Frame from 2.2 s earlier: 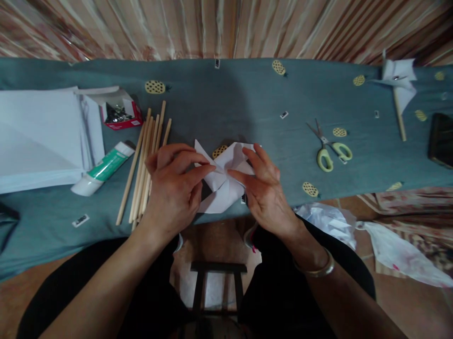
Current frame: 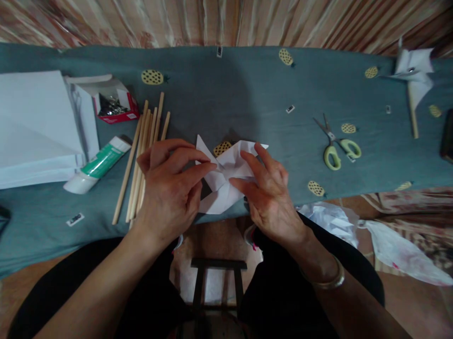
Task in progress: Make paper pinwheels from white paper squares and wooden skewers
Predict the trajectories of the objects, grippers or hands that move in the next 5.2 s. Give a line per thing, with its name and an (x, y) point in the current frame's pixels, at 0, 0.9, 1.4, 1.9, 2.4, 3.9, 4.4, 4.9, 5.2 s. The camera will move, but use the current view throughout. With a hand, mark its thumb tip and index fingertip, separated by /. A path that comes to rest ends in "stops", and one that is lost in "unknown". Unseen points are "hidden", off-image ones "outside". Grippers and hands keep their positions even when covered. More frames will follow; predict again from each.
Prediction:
white paper pinwheel: (225, 172) (226, 173) (226, 172) (227, 172) (229, 174) (228, 164) (230, 174) (234, 169) (239, 175)
left hand: (202, 172)/(221, 173) (202, 172)/(221, 173) (204, 174)/(224, 174) (203, 171)/(221, 173) (195, 169)/(214, 150) (216, 182)/(202, 143) (229, 190)/(213, 143) (228, 183)/(211, 141) (235, 191)/(224, 153)
right hand: (243, 188)/(231, 186) (253, 187)/(232, 179) (249, 186)/(230, 179) (250, 184)/(230, 178) (256, 175)/(253, 151) (255, 171)/(256, 145) (240, 184)/(247, 148) (245, 177)/(245, 149) (247, 184)/(246, 157)

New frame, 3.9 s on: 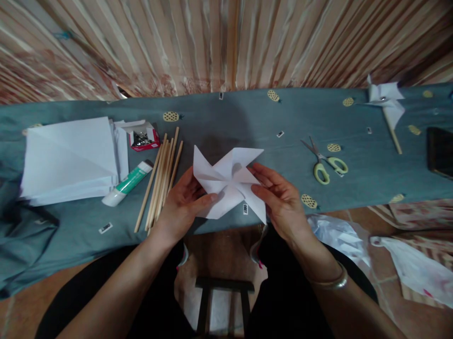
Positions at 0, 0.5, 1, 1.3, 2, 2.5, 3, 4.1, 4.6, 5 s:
white paper pinwheel: (229, 182) (231, 189) (233, 185) (237, 190) (240, 196) (237, 195) (235, 187) (184, 163) outside outside
left hand: (220, 196)/(208, 165) (230, 202)/(217, 165) (228, 197)/(216, 164) (235, 203)/(225, 173) (239, 212)/(240, 203) (234, 199)/(233, 197) (234, 192)/(229, 180) (186, 166)/(180, 157) outside outside
right hand: (251, 187)/(251, 166) (239, 198)/(245, 168) (242, 191)/(243, 169) (244, 197)/(244, 175) (241, 195)/(246, 182) (240, 196)/(244, 180) (248, 189)/(248, 172) (292, 155)/(249, 164) (159, 164)/(164, 165) (137, 144)/(131, 143)

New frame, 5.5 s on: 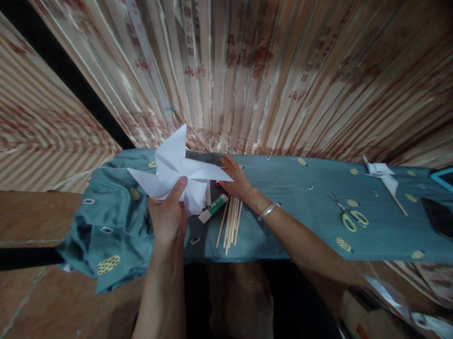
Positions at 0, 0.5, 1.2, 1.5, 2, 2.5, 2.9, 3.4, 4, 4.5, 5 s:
white paper pinwheel: (181, 175) (185, 175) (185, 175) (198, 173) (263, 193) (272, 194) (273, 194) (273, 195) (286, 204) (287, 207) (287, 208)
metal thumbtack: hidden hidden hidden (247, 189) (288, 220) (291, 219) (289, 216) (293, 219) (301, 214) (291, 210) (291, 211)
left hand: (188, 177)/(175, 169) (192, 177)/(178, 168) (194, 177)/(178, 168) (205, 176)/(192, 167) (267, 195)/(257, 190) (277, 194)/(266, 188) (276, 194)/(267, 188) (275, 196)/(265, 189) (288, 203)/(277, 192) (291, 208)/(280, 195) (293, 209)/(280, 195)
right hand: (221, 180)/(215, 173) (227, 177)/(220, 175) (225, 178)/(222, 178) (247, 189)/(243, 191) (292, 221)/(288, 224) (295, 222)/(291, 219) (292, 217)/(290, 216) (295, 219)/(291, 218) (306, 217)/(303, 216) (296, 215)/(291, 213) (297, 214)/(292, 213)

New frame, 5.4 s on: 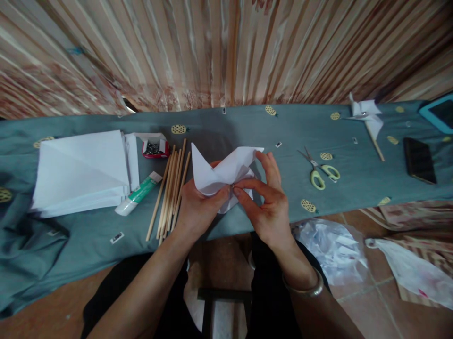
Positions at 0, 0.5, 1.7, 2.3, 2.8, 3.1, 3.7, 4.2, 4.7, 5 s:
white paper pinwheel: (229, 184) (231, 185) (233, 186) (234, 186) (235, 188) (235, 188) (234, 190) stops
left hand: (232, 186)/(224, 165) (233, 187)/(227, 167) (237, 189)/(230, 173) (237, 189)/(230, 182) (240, 190)/(229, 184) (238, 190)/(227, 183) (237, 192)/(227, 185) (237, 192)/(229, 184) (239, 190)/(230, 186) (241, 191)/(230, 189)
right hand: (239, 189)/(234, 190) (237, 189)/(235, 190) (237, 191)/(261, 153) (237, 190)/(255, 156) (238, 190)/(246, 166) (238, 190)/(245, 168) (236, 192)/(250, 167) stops

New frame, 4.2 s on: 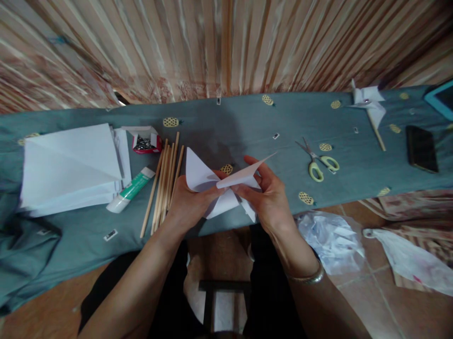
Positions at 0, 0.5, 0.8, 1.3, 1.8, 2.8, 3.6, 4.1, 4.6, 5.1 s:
white paper pinwheel: (227, 186) (227, 188) (228, 188) (228, 188) (227, 188) (227, 187) (225, 184) (225, 185) (235, 196) (235, 201)
left hand: (230, 186)/(222, 178) (232, 184)/(223, 180) (234, 185)/(223, 183) (234, 184)/(225, 181) (232, 185)/(223, 182) (228, 183)/(222, 179) (228, 184)/(221, 177) (229, 188)/(224, 179) (230, 192)/(235, 192) (222, 195)/(224, 183)
right hand: (229, 186)/(244, 160) (229, 185)/(244, 161) (228, 185)/(243, 162) (227, 185)/(243, 164) (228, 185)/(241, 165) (229, 184)/(242, 162) (229, 183)/(240, 163) (229, 184)/(240, 163) (242, 197)/(254, 161) (247, 205)/(263, 163)

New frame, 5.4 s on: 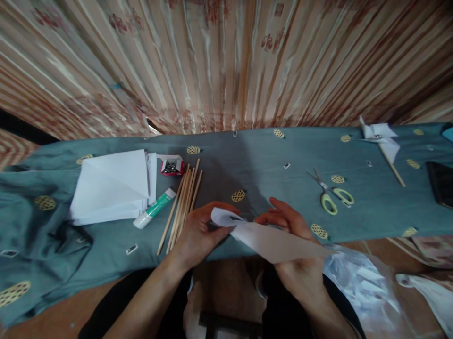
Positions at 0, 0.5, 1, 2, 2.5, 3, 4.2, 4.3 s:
white paper pinwheel: (251, 233) (255, 237) (254, 243) (257, 246) (260, 248) (259, 247) (260, 231) (259, 227)
wooden skewer: (193, 205) (193, 205) (192, 216) (248, 230) (261, 229) (261, 229) hidden hidden
left hand: (236, 224)/(238, 216) (195, 195)/(201, 185) (204, 189)/(208, 182) (252, 232)/(250, 222) (260, 247)/(256, 230) (256, 243)/(258, 233) (261, 236)/(255, 231) (261, 235)/(254, 233)
right hand: (263, 234)/(271, 201) (263, 235)/(270, 205) (260, 240)/(267, 211) unknown

